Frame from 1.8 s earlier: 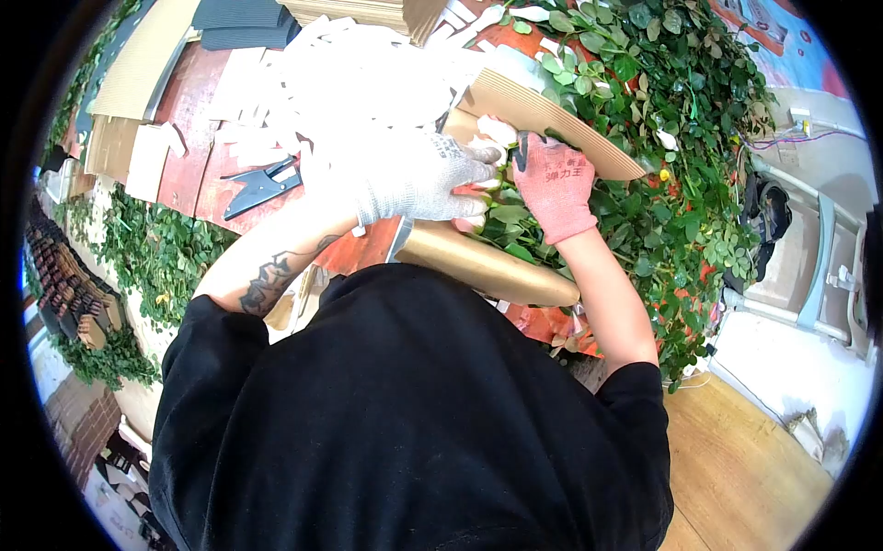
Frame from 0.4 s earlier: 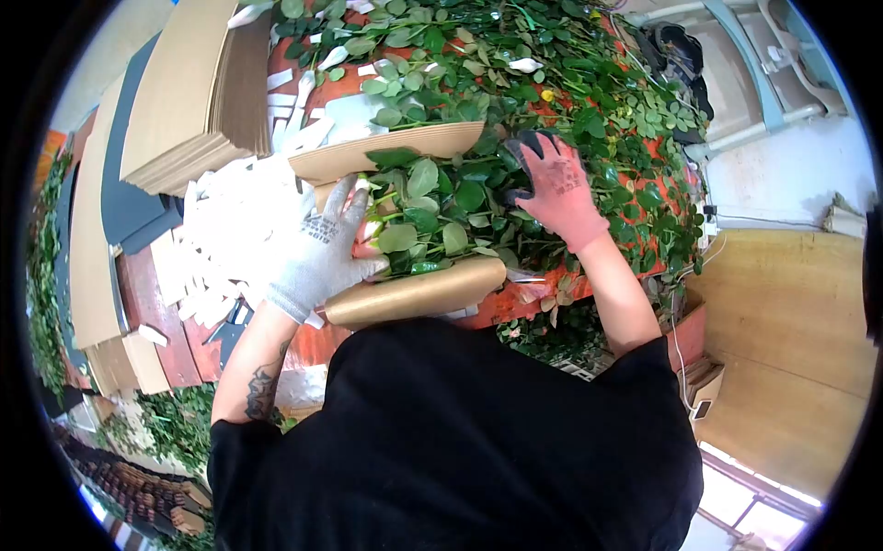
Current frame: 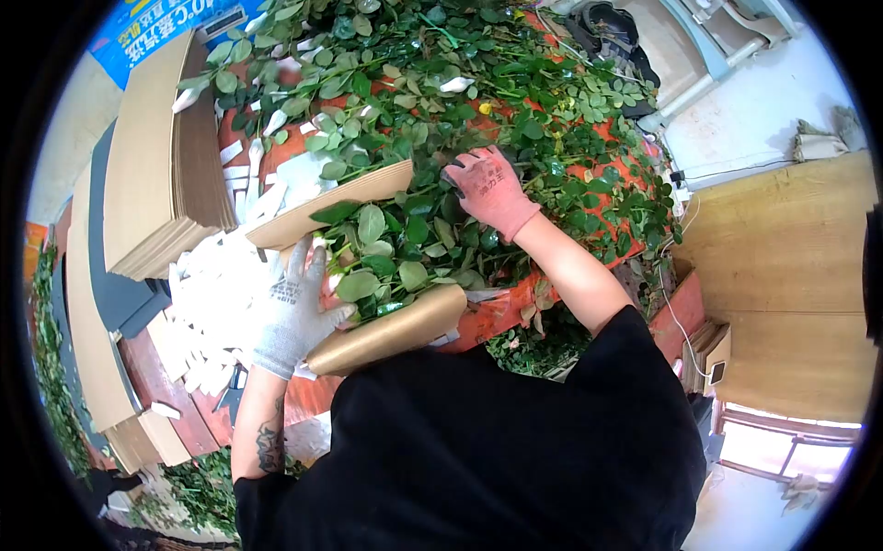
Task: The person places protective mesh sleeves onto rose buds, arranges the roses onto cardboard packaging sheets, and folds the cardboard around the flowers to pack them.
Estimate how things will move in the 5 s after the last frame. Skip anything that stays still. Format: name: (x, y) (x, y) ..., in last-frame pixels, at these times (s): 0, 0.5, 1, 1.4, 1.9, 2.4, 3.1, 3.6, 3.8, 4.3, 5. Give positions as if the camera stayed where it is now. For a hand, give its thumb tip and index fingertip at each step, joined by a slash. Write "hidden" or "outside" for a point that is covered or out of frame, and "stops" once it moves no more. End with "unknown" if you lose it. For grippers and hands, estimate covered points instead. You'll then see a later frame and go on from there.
large corrugated cardboard wrapper: (362, 264) (362, 264) (362, 264) (362, 264) (379, 322) (376, 271) (373, 269) (366, 279) (360, 283) stops
small cardboard rectangle: (170, 343) (170, 343) (170, 343) (170, 343) (170, 343) (170, 343) (166, 343) (160, 356) (142, 322) (330, 238) (355, 255)
left hand: (344, 310)/(317, 246) (344, 309)/(318, 244) (315, 294)/(302, 246) (328, 402)/(324, 380) (307, 420)/(312, 418) (289, 260)/(267, 238) (177, 355)/(166, 352) (151, 372)/(154, 380) (141, 370)/(150, 377) (277, 270)/(279, 280) (290, 286)/(276, 279)
right hand: (465, 192)/(454, 172) (477, 202)/(474, 164) (511, 211)/(510, 162) (483, 300)/(467, 257) (464, 383)/(421, 356) (370, 288)/(325, 272) (390, 280)/(348, 248) (379, 287)/(330, 247) (357, 293)/(319, 252) (316, 253)/(310, 242) (340, 254)/(351, 249)

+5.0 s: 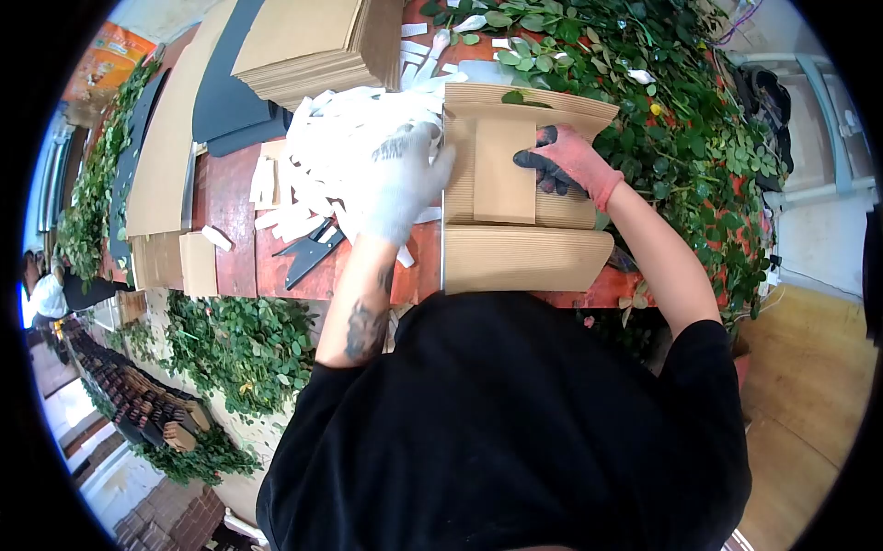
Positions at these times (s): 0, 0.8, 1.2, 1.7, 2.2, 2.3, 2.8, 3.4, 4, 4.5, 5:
black plier stapler: (310, 252) (310, 252) (310, 252) (310, 252) (310, 252) (310, 252) (334, 258) (327, 161) (394, 97) (316, 133) (275, 256)
left hand: (461, 155)/(443, 144) (504, 252)/(499, 207) (500, 247)/(501, 211) (495, 249)/(508, 217) (441, 254)/(447, 222) (352, 257)/(345, 225) (327, 290)/(341, 260) (308, 178)/(292, 139) (386, 109)/(360, 72) (326, 140)/(288, 104) (311, 248)/(305, 207)
right hand: (519, 153)/(525, 156) (520, 138)/(539, 158) (518, 137)/(540, 152) (519, 139)/(539, 151) (508, 178)/(497, 153) (509, 177)/(497, 151) (511, 175)/(500, 149) (508, 182)/(498, 154) (507, 180)/(497, 161) (509, 181)/(484, 155) (508, 182)/(489, 157)

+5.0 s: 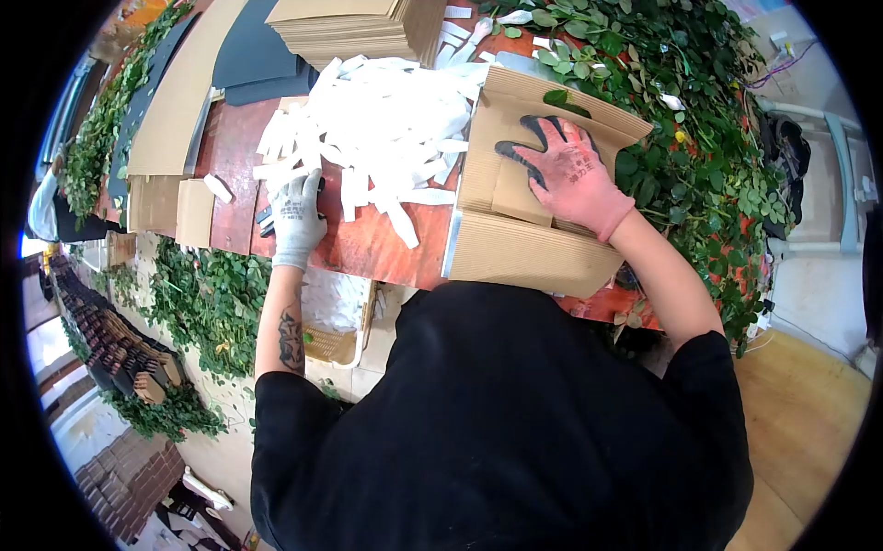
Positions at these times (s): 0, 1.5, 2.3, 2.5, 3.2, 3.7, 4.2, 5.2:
black plier stapler: (276, 215) (295, 200) stops
small cardboard rectangle: (524, 176) (541, 149) (550, 153) stops
rose with mesh sleeve: hidden hidden hidden (598, 13) (829, 130) hidden hidden hidden
rose with mesh sleeve: hidden hidden hidden (601, 8) (837, 128) hidden hidden hidden
left hand: (315, 212)/(316, 169) (516, 231)/(515, 210) (517, 231)/(521, 206) (519, 230)/(520, 205) (513, 224)/(521, 190) outside (719, 60)/outside (622, 5)/outside
right hand: (531, 178)/(516, 149) (553, 192)/(559, 147) (578, 25)/(573, 10) (579, 27)/(572, 16) (834, 133)/(838, 132) unknown

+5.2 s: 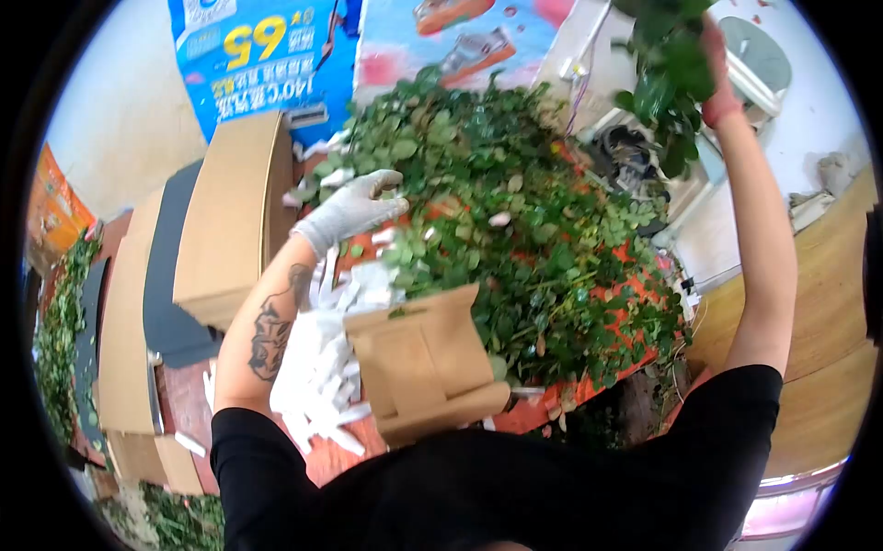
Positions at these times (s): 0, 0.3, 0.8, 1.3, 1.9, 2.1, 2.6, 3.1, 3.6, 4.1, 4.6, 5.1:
rose with mesh sleeve: (665, 96) (509, 339) (470, 395) (485, 392) (484, 390) (483, 395) (478, 395) (494, 384) (486, 387) (473, 394) (472, 402) (437, 406)
rose with mesh sleeve: (665, 62) (492, 286) (457, 374) (461, 367) (468, 366) (467, 366) (470, 360) (501, 313) (663, 250) (461, 355) (464, 373) (456, 361)
left hand: (404, 211)/(398, 183) (312, 384)/(317, 370) (416, 397)/(415, 363) (416, 401)/(412, 360) (396, 388)/(398, 365) (400, 386)/(400, 365) (405, 380)/(403, 352) (435, 425)/(434, 393) (437, 423)/(435, 393) (430, 427)/(423, 394) (430, 429)/(426, 390) (375, 368)/(369, 379)
right hand: (687, 23)/outside (541, 293)/(512, 268) (473, 363)/(466, 358) (474, 370)/(462, 358) (495, 388)/(491, 381) (502, 386)/(493, 380) (491, 360)/(479, 344) (539, 325)/(519, 303) (675, 259)/(669, 229) (495, 352)/(469, 345) (451, 377)/(440, 364) (452, 370)/(430, 360)

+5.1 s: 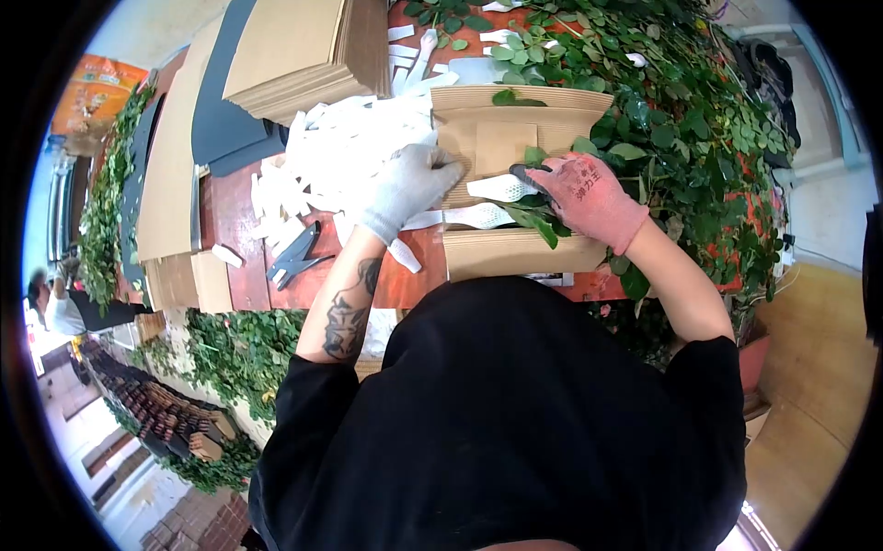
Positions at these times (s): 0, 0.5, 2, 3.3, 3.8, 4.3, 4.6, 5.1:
rose with mesh sleeve: (549, 220) (549, 220) (549, 220) (527, 221) (541, 222) (564, 198) (590, 182) (584, 160)
rose with mesh sleeve: (566, 182) (551, 182) (544, 179) (546, 173) (549, 172) (558, 180) (586, 169) (582, 165)
left hand: (461, 163)/(449, 178) (482, 164)/(457, 172) (495, 188)/(502, 175) (491, 188)/(501, 176) (491, 191)/(499, 180) (514, 212)/(511, 185) stops
right hand: (557, 191)/(532, 172) (550, 200)/(522, 178) (525, 223)/(494, 187) (543, 216)/(502, 184) (554, 222)/(520, 192) (576, 203)/(556, 164) outside outside

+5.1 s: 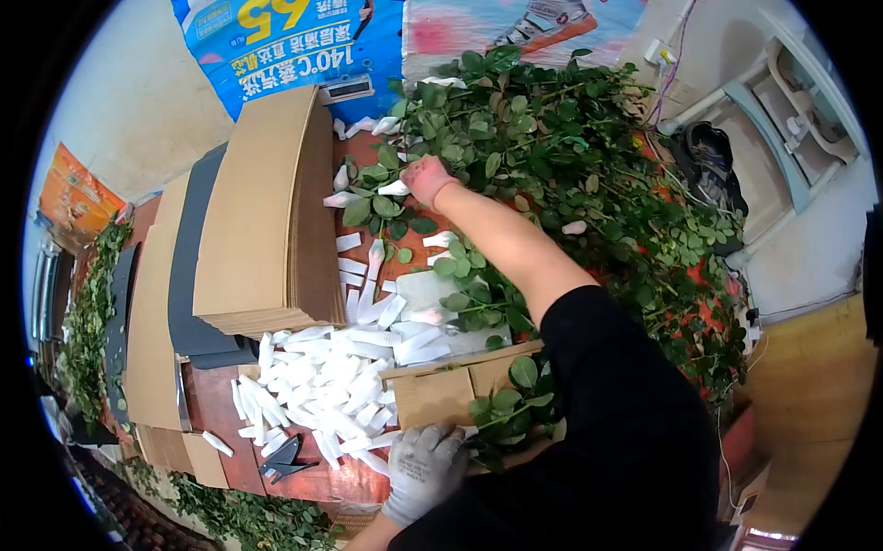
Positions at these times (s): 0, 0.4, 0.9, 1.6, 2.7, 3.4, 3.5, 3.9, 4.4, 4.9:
rose with mesh sleeve: (510, 438) (526, 446) (518, 454) (498, 455) (520, 440) stops
rose with mesh sleeve: (519, 408) (536, 404) (518, 427) (515, 434) (520, 406) stops
rose with mesh sleeve: (444, 172) (717, 65) (557, 388) (530, 392) (492, 255) (492, 255) (492, 255) (492, 255) (492, 255) hidden
bunch of leafy sleeved roses: hidden hidden hidden hidden (507, 166) (507, 166) (507, 166) (523, 163) (530, 147) (572, 104)
right hand: (419, 181)/(413, 174) (748, 51)/(748, 50) (580, 398)/(566, 384) (492, 405)/(481, 398) (451, 172)/(434, 155) (462, 138)/(460, 128) (489, 173)/(486, 159) (512, 172)/(506, 144) (523, 140)/(514, 128) (576, 109)/(562, 81)

